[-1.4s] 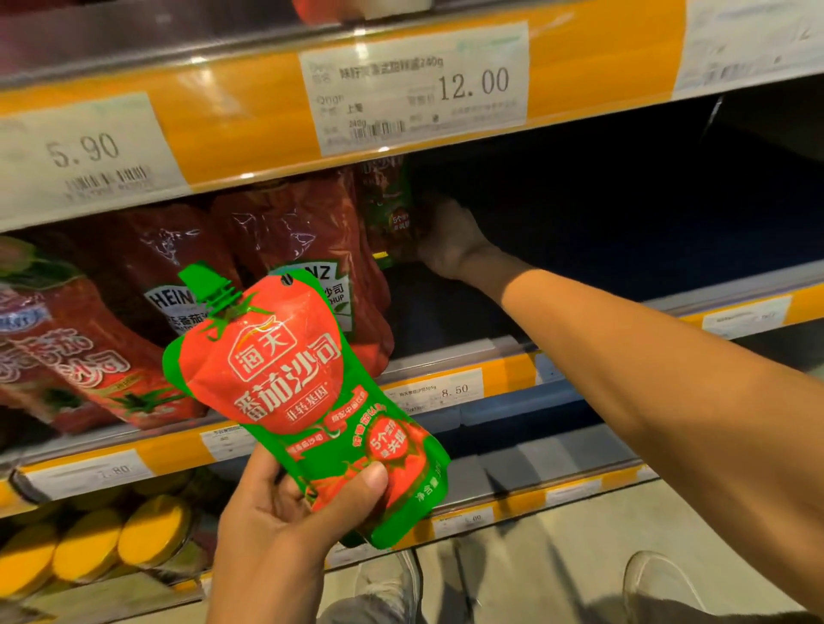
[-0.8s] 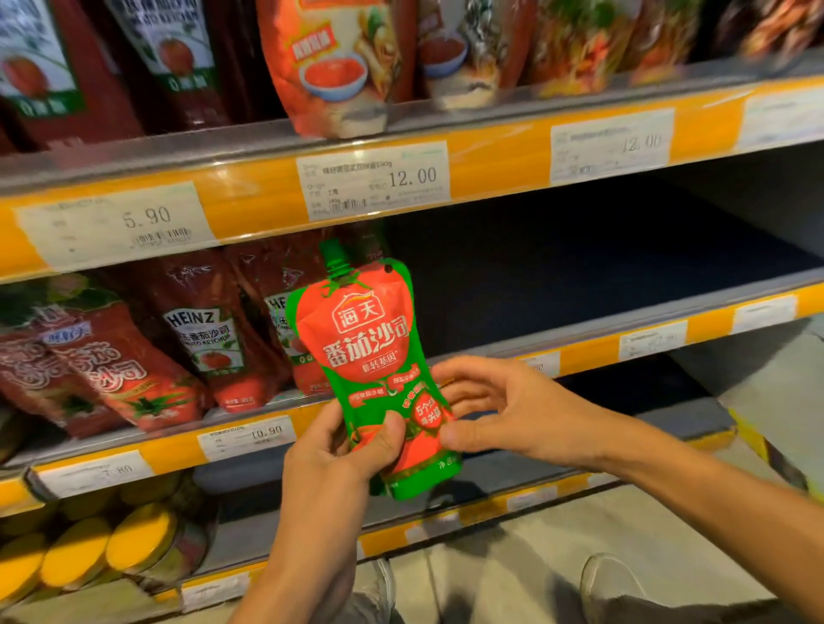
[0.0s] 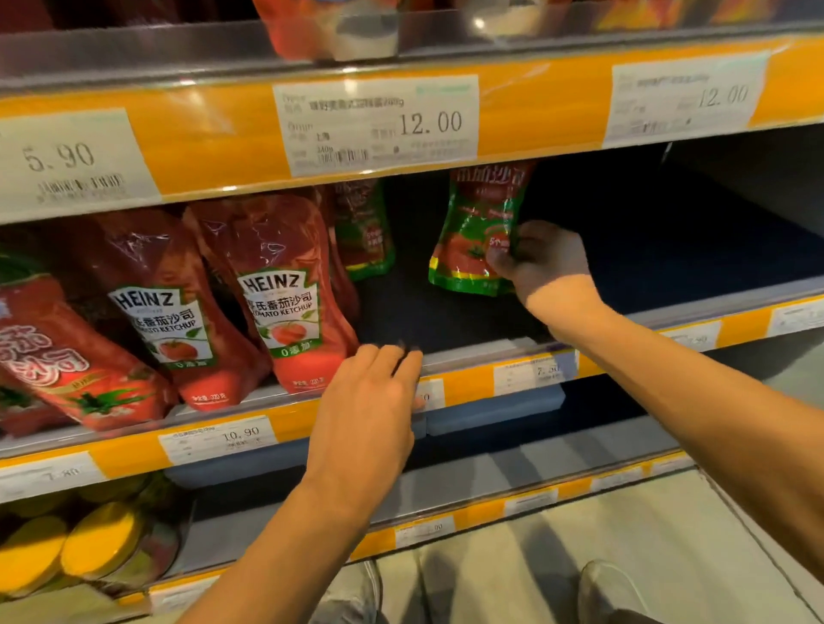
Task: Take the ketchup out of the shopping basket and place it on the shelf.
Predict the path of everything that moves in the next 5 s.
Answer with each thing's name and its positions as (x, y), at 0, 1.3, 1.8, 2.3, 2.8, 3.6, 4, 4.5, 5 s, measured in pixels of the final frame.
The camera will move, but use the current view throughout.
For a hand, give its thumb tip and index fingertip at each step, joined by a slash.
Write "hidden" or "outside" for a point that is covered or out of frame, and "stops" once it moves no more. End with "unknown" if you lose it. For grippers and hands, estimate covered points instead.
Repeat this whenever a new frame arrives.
red and green ketchup pouch: (479, 221) (412, 219) (409, 224) (411, 234) stops
left hand: (405, 419)/(405, 362) (402, 440)/(408, 373) (418, 414)/(418, 359) (572, 391)/(557, 342) unknown
right hand: (485, 253)/(503, 244) (420, 230)/(429, 206) (422, 236)/(442, 209) (730, 358)/(758, 345) unknown

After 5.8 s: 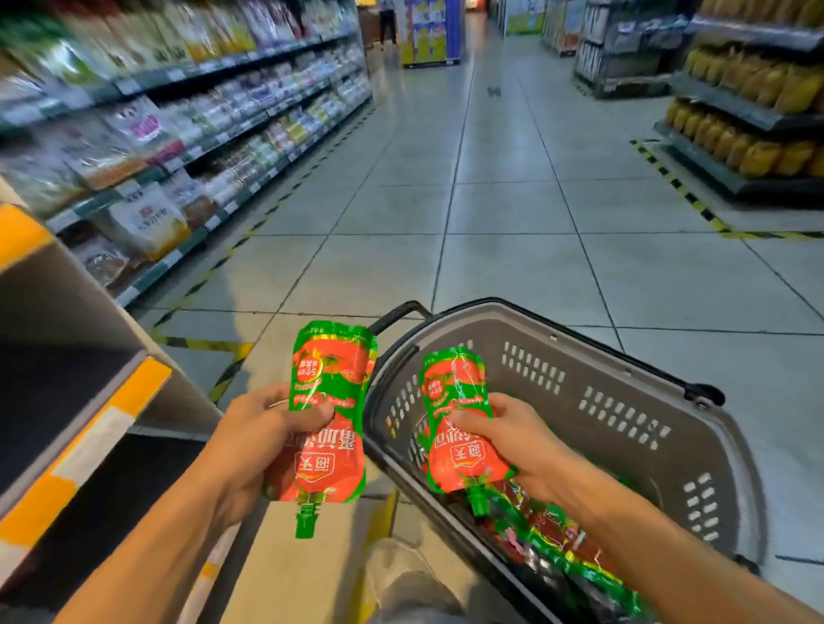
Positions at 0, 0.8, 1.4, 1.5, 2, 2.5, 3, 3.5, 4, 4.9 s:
red and green ketchup pouch: (457, 422) hidden outside outside outside outside outside outside outside hidden
right hand: (449, 419)/(454, 406) outside outside outside outside outside outside outside outside outside

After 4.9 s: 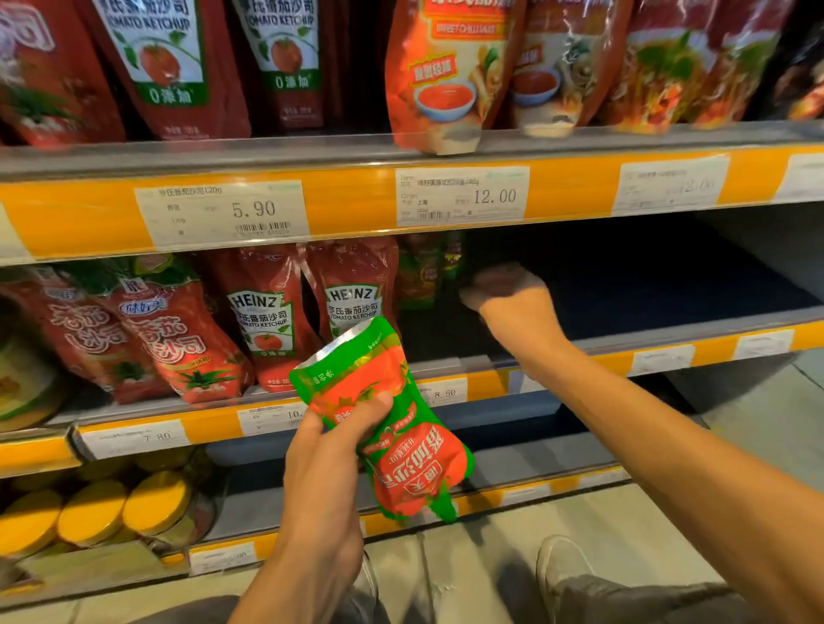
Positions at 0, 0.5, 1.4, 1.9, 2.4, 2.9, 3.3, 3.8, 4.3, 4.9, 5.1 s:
red and green ketchup pouch: (385, 419) (472, 396) (549, 271) (496, 260) (472, 257) (465, 258) (487, 257) hidden hidden hidden hidden
left hand: (391, 402)/(378, 377) (437, 388)/(426, 368) (475, 416)/(465, 355) (470, 389)/(467, 351) (461, 381)/(470, 351) (460, 386)/(462, 358) (539, 387)/(523, 353) outside outside outside outside
right hand: (459, 293)/(469, 283) (519, 470)/(467, 487) (535, 271)/(562, 242) (489, 271)/(499, 241) (466, 258)/(476, 229) (465, 260)/(480, 249) (631, 353)/(656, 350) unknown

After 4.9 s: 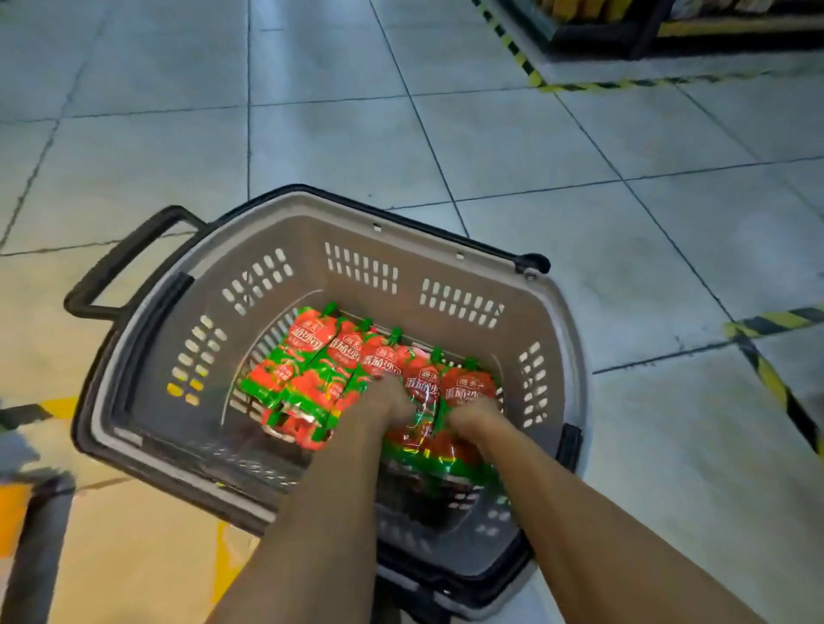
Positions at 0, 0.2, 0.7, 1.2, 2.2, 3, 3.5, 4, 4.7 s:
red and green ketchup pouch: (463, 414) (462, 415) (463, 397) (386, 364) hidden hidden hidden hidden hidden
red and green ketchup pouch: (417, 405) (420, 406) (413, 397) (169, 388) hidden hidden hidden hidden hidden
left hand: (405, 408)/(394, 396) (416, 416)/(403, 406) (416, 409)/(397, 383) (192, 387)/(178, 353) unknown
right hand: (446, 422)/(482, 410) (442, 434)/(471, 419) (451, 403)/(482, 394) (362, 366)/(361, 337) unknown

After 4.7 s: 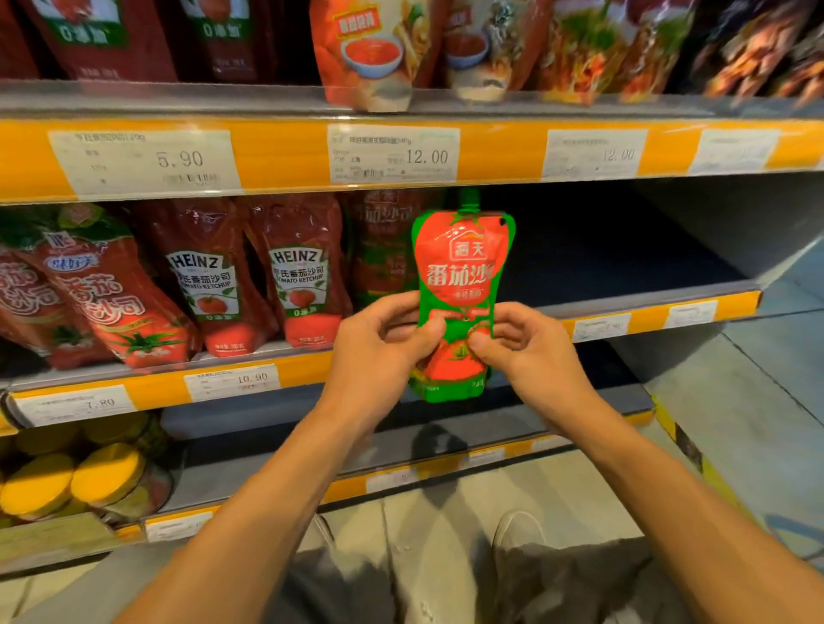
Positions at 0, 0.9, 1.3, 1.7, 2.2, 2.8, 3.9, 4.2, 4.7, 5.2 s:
red and green ketchup pouch: (457, 305) (448, 234) stops
left hand: (441, 320)/(437, 295) (400, 348)/(412, 308) (410, 345)/(414, 309) (468, 335)/(462, 312) outside outside outside outside outside outside
right hand: (467, 337)/(469, 321) (450, 254)/(464, 244) (446, 256)/(462, 242) (555, 312)/(570, 301) outside outside outside outside outside outside

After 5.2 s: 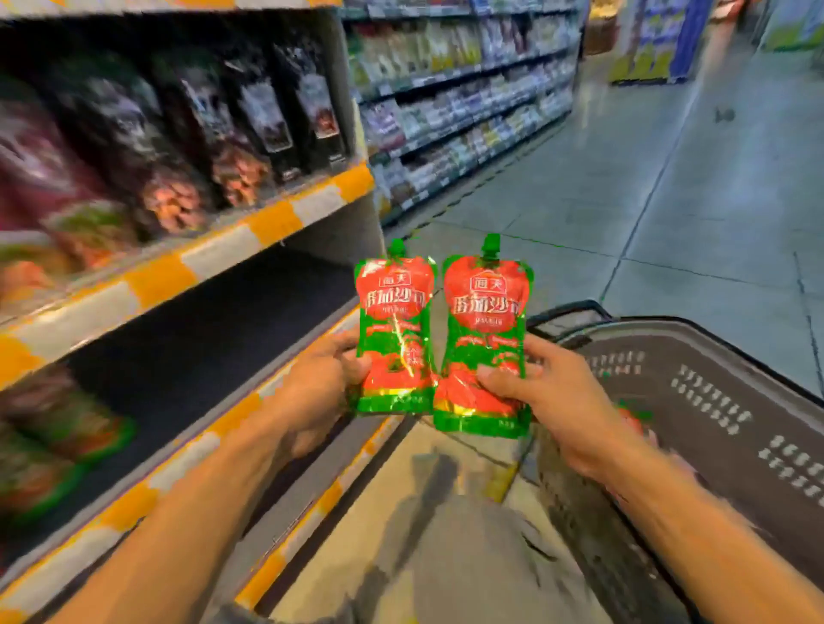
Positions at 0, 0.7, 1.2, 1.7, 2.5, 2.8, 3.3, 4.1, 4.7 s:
red and green ketchup pouch: (484, 345) (117, 482) (27, 459) outside outside stops
red and green ketchup pouch: (395, 335) outside outside outside outside (62, 507) (115, 415) (82, 415) (77, 418)
left hand: (372, 365)/(392, 343) outside outside outside outside (78, 530)/(59, 509) (87, 526)/(66, 498) (83, 548)/(72, 511) (85, 550)/(74, 512)
right hand: (476, 380)/(479, 350) (122, 518)/(136, 487) (41, 482)/(48, 453) outside/(12, 482) (24, 578)/(50, 549) (96, 549)/(105, 509) (135, 442)/(130, 429) (103, 433)/(109, 416) (92, 435)/(108, 410)

